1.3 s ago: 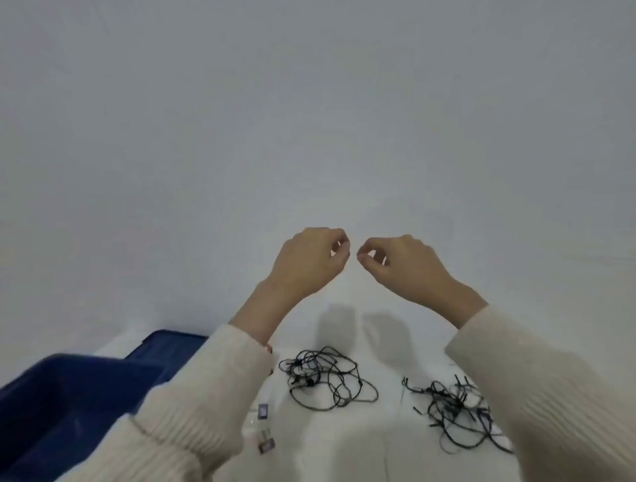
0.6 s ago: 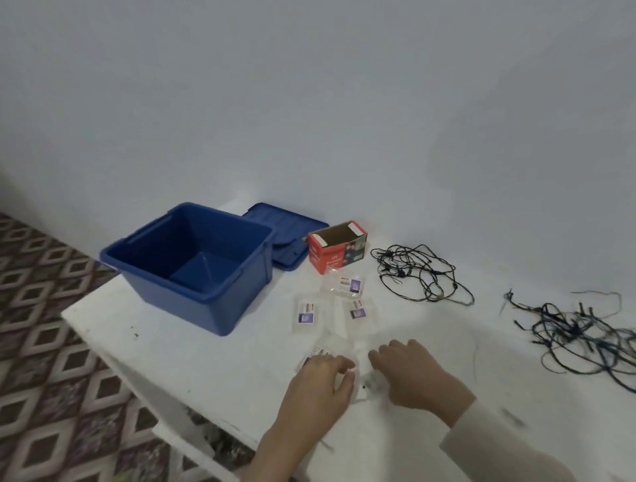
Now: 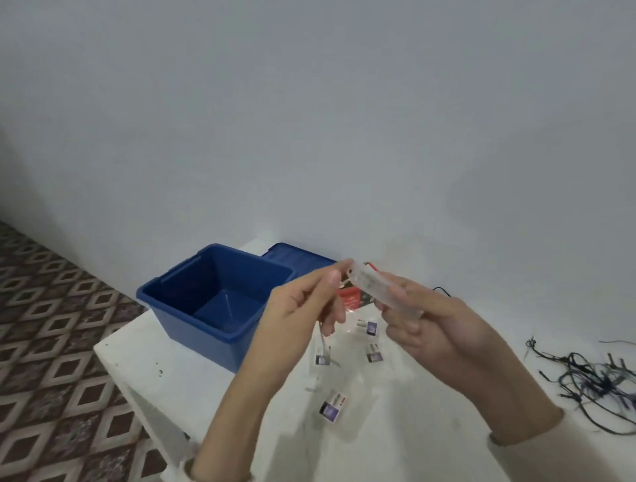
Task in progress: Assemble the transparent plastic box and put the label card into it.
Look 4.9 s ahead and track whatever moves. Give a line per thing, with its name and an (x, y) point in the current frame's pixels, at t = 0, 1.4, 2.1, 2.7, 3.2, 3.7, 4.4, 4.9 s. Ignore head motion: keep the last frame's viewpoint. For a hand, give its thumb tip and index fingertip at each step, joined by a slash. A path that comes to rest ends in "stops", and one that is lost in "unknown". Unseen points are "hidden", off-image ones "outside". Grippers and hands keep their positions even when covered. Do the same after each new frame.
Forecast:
clear battery pack with wire lights: (386, 290) (467, 220) (460, 279) (490, 226) (452, 284) (469, 242) (477, 247) (461, 277)
left hand: (339, 273)/(361, 259) (432, 293)/(461, 286) (421, 245)/(442, 254) (456, 296)/(451, 301) (452, 232)/(453, 242) (446, 286)/(461, 272) (451, 269)/(442, 283) (445, 281)/(467, 285)
right hand: (385, 301)/(358, 282) (492, 240)/(472, 217) (490, 290)/(469, 256) (490, 243)/(508, 215) (479, 295)/(460, 265) (500, 258)/(485, 232) (475, 261)/(486, 236) (498, 295)/(469, 264)

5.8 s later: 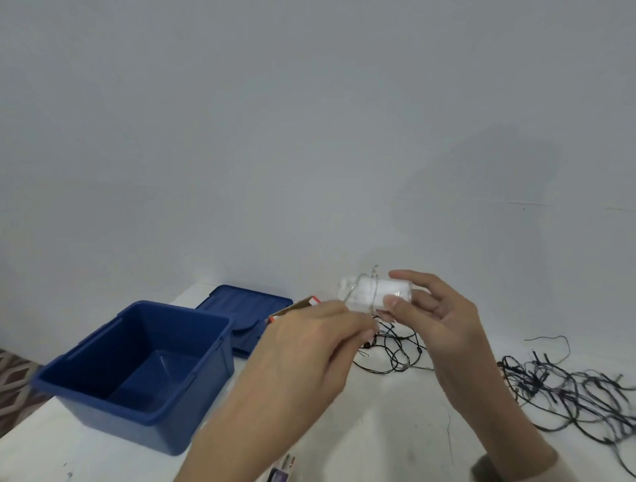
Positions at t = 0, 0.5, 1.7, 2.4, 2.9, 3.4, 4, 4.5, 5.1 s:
clear battery pack with wire lights: (375, 293) (365, 327) (370, 343) (372, 326) (363, 341) (361, 367) (342, 376) (342, 389) (356, 352)
transparent plastic box with purple label: (287, 469) (287, 469) (287, 469) (287, 469) (287, 469) (287, 469) (287, 469) (291, 460) (307, 379)
left hand: (374, 330)/(385, 328) (362, 300)/(373, 298) (371, 313)/(379, 320) (365, 350)/(366, 340) (355, 351)/(371, 359) (357, 360)/(366, 372) (316, 361)/(332, 375) (303, 458)/(282, 416) (337, 376)/(316, 344)
right hand: (387, 299)/(387, 274) (388, 334)/(370, 313) (390, 353)/(373, 329) (390, 332)/(362, 318) (368, 360)/(376, 338) (361, 358)/(370, 343) (348, 375)/(337, 384) (347, 385)/(336, 393) (372, 355)/(348, 356)

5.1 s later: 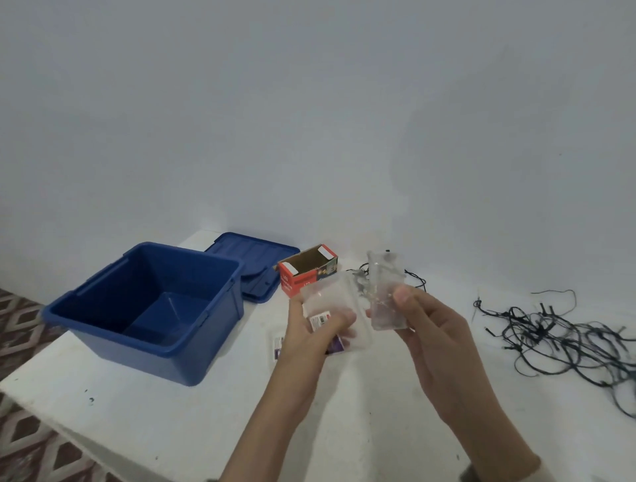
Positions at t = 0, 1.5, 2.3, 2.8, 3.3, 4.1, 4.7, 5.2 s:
clear battery pack with wire lights: (386, 289) (392, 294) (410, 288) (407, 297) (399, 293) (379, 287) (372, 285) (374, 279)
transparent plastic box with purple label: (335, 313) (378, 300) (386, 301) (390, 306) (391, 309) (378, 302) (370, 298) (376, 292)
left hand: (359, 315)/(336, 284) (374, 274)/(382, 256) (375, 273)/(379, 263) (370, 270)/(377, 259) (377, 278)/(376, 264) (368, 268)/(369, 259) (359, 267)/(360, 251) (363, 263)/(362, 244)
right hand: (403, 292)/(376, 293) (407, 303)/(392, 306) (425, 295)/(423, 278) (434, 312)/(422, 323) (422, 303)/(411, 272) (411, 308)/(393, 274) (401, 310)/(382, 277) (409, 297)/(384, 266)

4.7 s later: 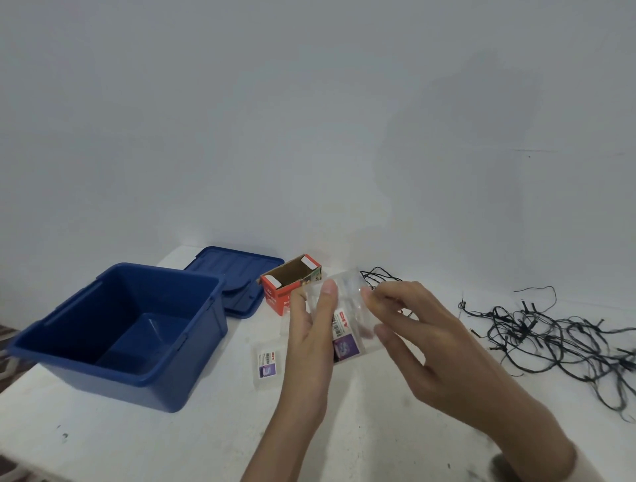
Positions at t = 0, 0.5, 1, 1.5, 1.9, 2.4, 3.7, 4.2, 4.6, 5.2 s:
clear battery pack with wire lights: (348, 300) (348, 295) (346, 303) (369, 331) (356, 341) hidden hidden hidden hidden hidden
transparent plastic box with purple label: (344, 316) (349, 310) (354, 312) (387, 341) (369, 352) (323, 385) (335, 449) stops
clear battery pack with wire lights: hidden hidden hidden hidden hidden hidden (486, 470) (469, 439) (477, 301) (482, 313)
left hand: (334, 282)/(335, 265) (337, 280)/(337, 258) (337, 286)/(373, 288) (377, 366)/(360, 286) (365, 376)/(345, 315) (344, 392)/(340, 334) (487, 473)/(466, 416) (455, 432)/(454, 439) (405, 298)/(427, 288) (482, 304)/(465, 317)
right hand: (378, 324)/(359, 291) (383, 312)/(358, 281) (344, 355)/(359, 290) (415, 372)/(381, 300) (403, 373)/(381, 292) (356, 399)/(329, 333) (502, 461)/(459, 419) (469, 462)/(462, 427) (562, 346)/(477, 294) (472, 313)/(454, 310)

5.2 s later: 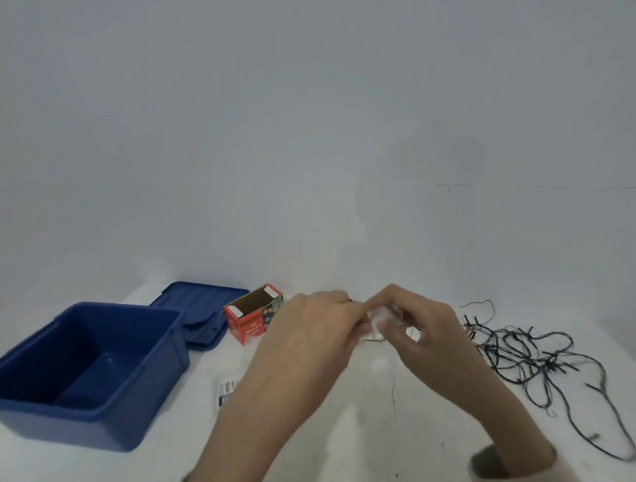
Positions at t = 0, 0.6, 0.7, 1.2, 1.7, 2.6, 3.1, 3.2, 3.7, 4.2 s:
clear battery pack with wire lights: (383, 320) (390, 288) (393, 286) (399, 300) (428, 289) (436, 295) (422, 316) (408, 333) (423, 294) (426, 284)
left hand: (376, 311)/(370, 324) (383, 319)/(401, 309) (392, 321)/(410, 304) (400, 335)/(427, 321) (395, 343)/(405, 309) (422, 340)/(442, 334) (386, 356)/(397, 357) (402, 304)/(402, 309) (397, 329)/(416, 321) (391, 319)/(389, 302)
right hand: (381, 322)/(362, 319) (410, 308)/(399, 278) (399, 307)/(402, 276) (411, 308)/(410, 286) (452, 298)/(445, 279) (466, 311)/(476, 277) (423, 322)/(443, 295) (415, 335)/(429, 302) (447, 308)/(451, 279) (451, 296)/(455, 268)

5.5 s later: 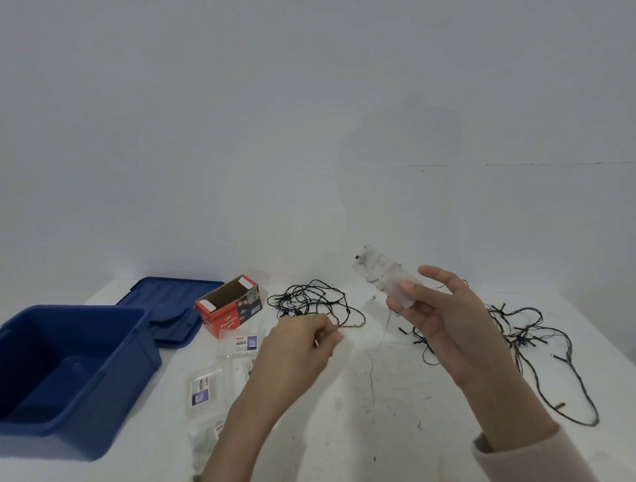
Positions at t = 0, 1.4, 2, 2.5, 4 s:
clear battery pack with wire lights: (388, 276) (314, 320) (276, 353) (278, 345) (345, 304)
transparent plastic box with purple label: (205, 391) (205, 391) (212, 367) (196, 352) (321, 314)
left hand: (343, 327)/(340, 339) (317, 321)/(323, 334) (233, 353)/(216, 337) (214, 350)/(171, 337) (314, 285)/(318, 264)
right hand: (401, 284)/(413, 266) (323, 337)/(326, 300) (276, 361)/(276, 361) (276, 349)/(272, 348) (358, 318)/(342, 287)

